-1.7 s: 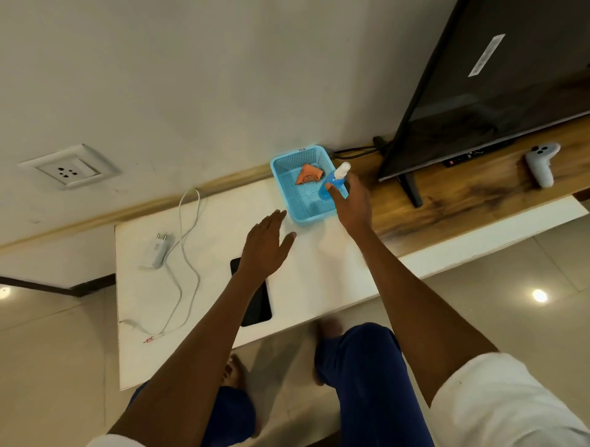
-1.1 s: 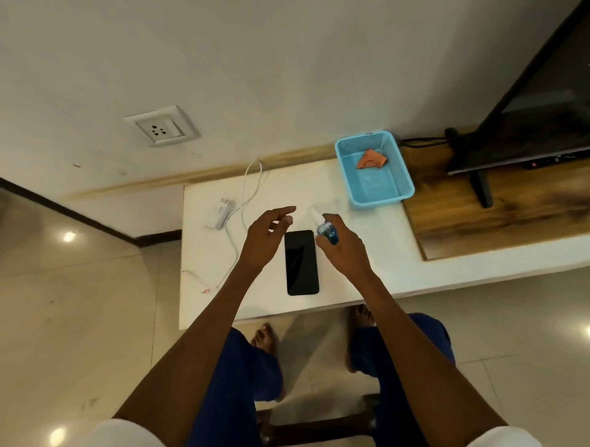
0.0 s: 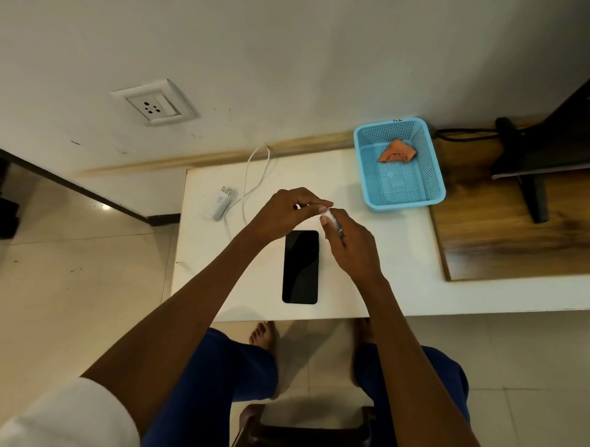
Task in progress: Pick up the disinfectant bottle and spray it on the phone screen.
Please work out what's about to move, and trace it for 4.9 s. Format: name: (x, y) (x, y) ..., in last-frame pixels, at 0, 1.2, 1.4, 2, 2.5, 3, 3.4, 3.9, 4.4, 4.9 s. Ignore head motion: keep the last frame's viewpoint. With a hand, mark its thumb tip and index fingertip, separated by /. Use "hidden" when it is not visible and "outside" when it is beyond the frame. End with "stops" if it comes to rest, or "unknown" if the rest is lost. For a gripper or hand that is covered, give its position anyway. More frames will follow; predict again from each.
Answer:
blue spray bottle: (336, 226) (386, 221) (389, 216) (387, 223) (367, 247) (348, 247) (330, 232) (325, 232) stops
black smartphone: (301, 266) (301, 266) (301, 266) (301, 266) (302, 261) (304, 249) (302, 229) (307, 224) stops
small clear bottle cap: (324, 210) (343, 184) (343, 188) hidden hidden hidden hidden hidden hidden hidden
left hand: (324, 205)/(332, 202) (343, 185)/(345, 179) (349, 190)/(344, 184) (346, 206)/(338, 188) (326, 279)/(276, 257) (309, 282)/(277, 251) (286, 252)/(269, 220) (288, 246)/(274, 212) stops
right hand: (326, 216)/(326, 214) (372, 209)/(388, 190) (372, 208)/(400, 177) (384, 198)/(394, 181) (344, 223)/(351, 196) (327, 236)/(326, 209) (320, 231)/(324, 204) stops

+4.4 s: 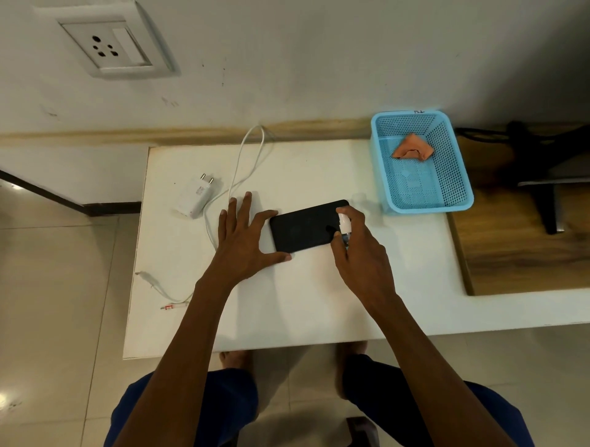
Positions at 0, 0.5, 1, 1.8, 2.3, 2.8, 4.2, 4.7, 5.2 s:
blue spray bottle: (346, 236) (347, 234) (355, 229) (367, 230) (380, 233) (405, 230) (467, 199) (483, 207) (475, 199)
small clear bottle cap: hidden hidden hidden hidden hidden hidden (470, 158) (491, 172) (476, 163)
left hand: (289, 253)/(273, 209) (289, 253)/(273, 210) (289, 253)/(273, 208) (290, 254)/(274, 210) (308, 218)/(303, 198) (366, 202)/(359, 185) (452, 149)/(439, 154) (471, 159)/(460, 167) (454, 167)/(455, 152)
right hand: (336, 234)/(342, 209) (337, 233)/(343, 210) (347, 227)/(352, 203) (357, 225)/(367, 204) (360, 240)/(386, 202) (383, 233)/(410, 194) (442, 199)/(464, 182) (457, 203)/(472, 190) (455, 203)/(467, 184)

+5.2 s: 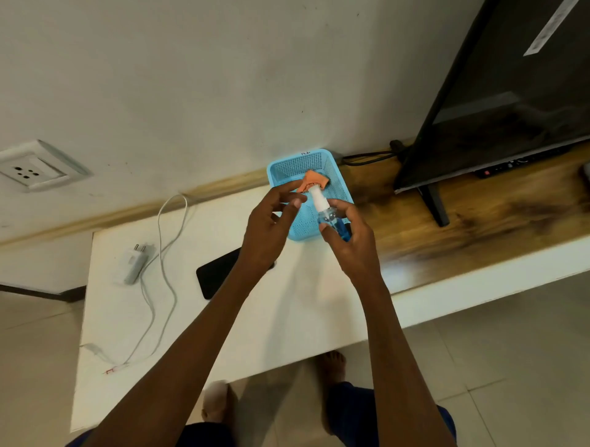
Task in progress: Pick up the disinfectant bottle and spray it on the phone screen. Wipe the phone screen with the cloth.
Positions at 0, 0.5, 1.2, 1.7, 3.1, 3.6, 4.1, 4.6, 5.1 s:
blue spray bottle: (331, 218) (337, 248) (324, 251) stops
orange cloth: (313, 181) (313, 181) (313, 181) (307, 186) (225, 249) (216, 251) (212, 254) (251, 257) (257, 264)
small clear bottle cap: (315, 192) (341, 230) (333, 234) (327, 237) stops
left hand: (297, 199)/(300, 187) (258, 247)/(265, 237) (265, 245)/(264, 228) (243, 234)/(242, 217) (197, 265)/(196, 265) (194, 255)/(197, 256) (177, 246)/(193, 247) (214, 301)/(193, 261) (212, 300)/(195, 266)
right hand: (320, 224)/(331, 206) (328, 252)/(336, 228) (301, 215)/(306, 200) (314, 191)/(307, 187) (238, 233)/(240, 228) (219, 248)/(216, 235) (207, 259)/(205, 243) (260, 267)/(244, 253) (271, 285)/(255, 266)

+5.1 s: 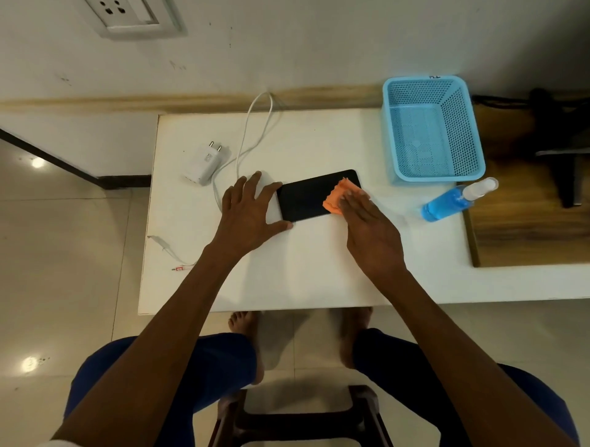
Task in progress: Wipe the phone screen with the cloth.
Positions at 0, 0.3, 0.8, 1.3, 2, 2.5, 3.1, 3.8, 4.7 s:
orange cloth: (342, 197) (321, 199) (314, 207) (346, 194) (346, 194) (348, 183) (319, 176) (349, 184) (348, 186)
right hand: (360, 223)/(348, 198) (333, 228)/(320, 203) (329, 236)/(318, 209) (349, 216)/(349, 191) (326, 228)/(341, 190) (324, 211)/(349, 177) (298, 209)/(313, 173) (330, 215)/(351, 178) (325, 217)/(350, 179)

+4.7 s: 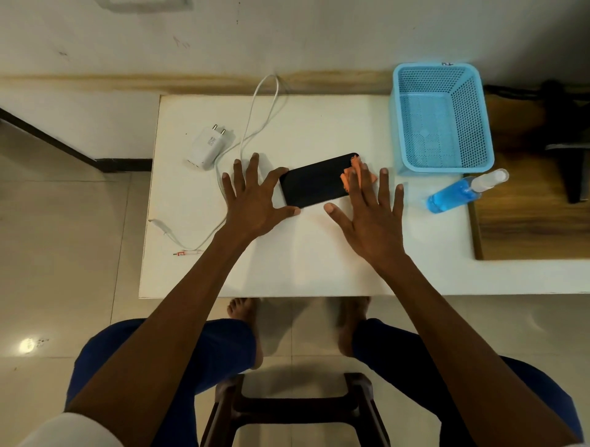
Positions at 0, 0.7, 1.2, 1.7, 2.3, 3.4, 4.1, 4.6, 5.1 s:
orange cloth: (355, 174) (341, 189) (315, 184) (349, 181) (306, 177) (290, 173) (299, 192) (288, 179) (328, 163)
left hand: (298, 207)/(282, 167) (297, 207)/(281, 167) (298, 207)/(281, 166) (297, 207)/(281, 166) (295, 205)/(281, 165) (283, 200)/(275, 167) (298, 203)/(279, 167) (291, 203)/(273, 165) (298, 205)/(278, 168)
right hand: (331, 205)/(357, 167) (334, 213)/(336, 187) (301, 220)/(309, 183) (342, 199)/(342, 179) (295, 211)/(301, 177) (280, 205)/(283, 174) (300, 219)/(294, 191) (285, 204)/(283, 175) (316, 192)/(327, 158)

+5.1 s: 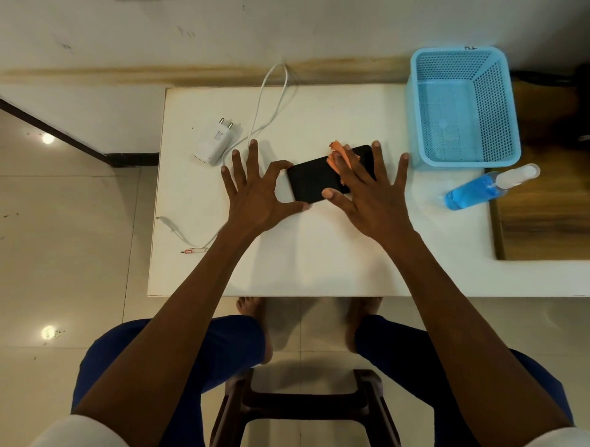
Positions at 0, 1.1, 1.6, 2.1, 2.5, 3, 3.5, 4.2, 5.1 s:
black smartphone: (332, 174) (331, 174) (331, 174) (331, 173) (333, 174) (332, 173) (324, 171) (351, 183) (335, 178)
orange cloth: (339, 158) (364, 161) (366, 165) (331, 151) (336, 165) (340, 183) (356, 171) (383, 182) (375, 177)
left hand: (308, 201)/(287, 163) (307, 203)/(287, 163) (307, 203)/(287, 162) (310, 201)/(287, 162) (308, 202)/(285, 162) (309, 202)/(286, 162) (319, 214)/(274, 185) (315, 204)/(317, 178) (314, 204)/(294, 156)
right hand: (327, 189)/(338, 153) (345, 196)/(362, 159) (346, 198)/(365, 162) (314, 184)/(327, 152) (322, 201)/(330, 164) (324, 224)/(333, 184) (346, 202)/(353, 166) (375, 212)/(377, 175) (364, 207)/(367, 173)

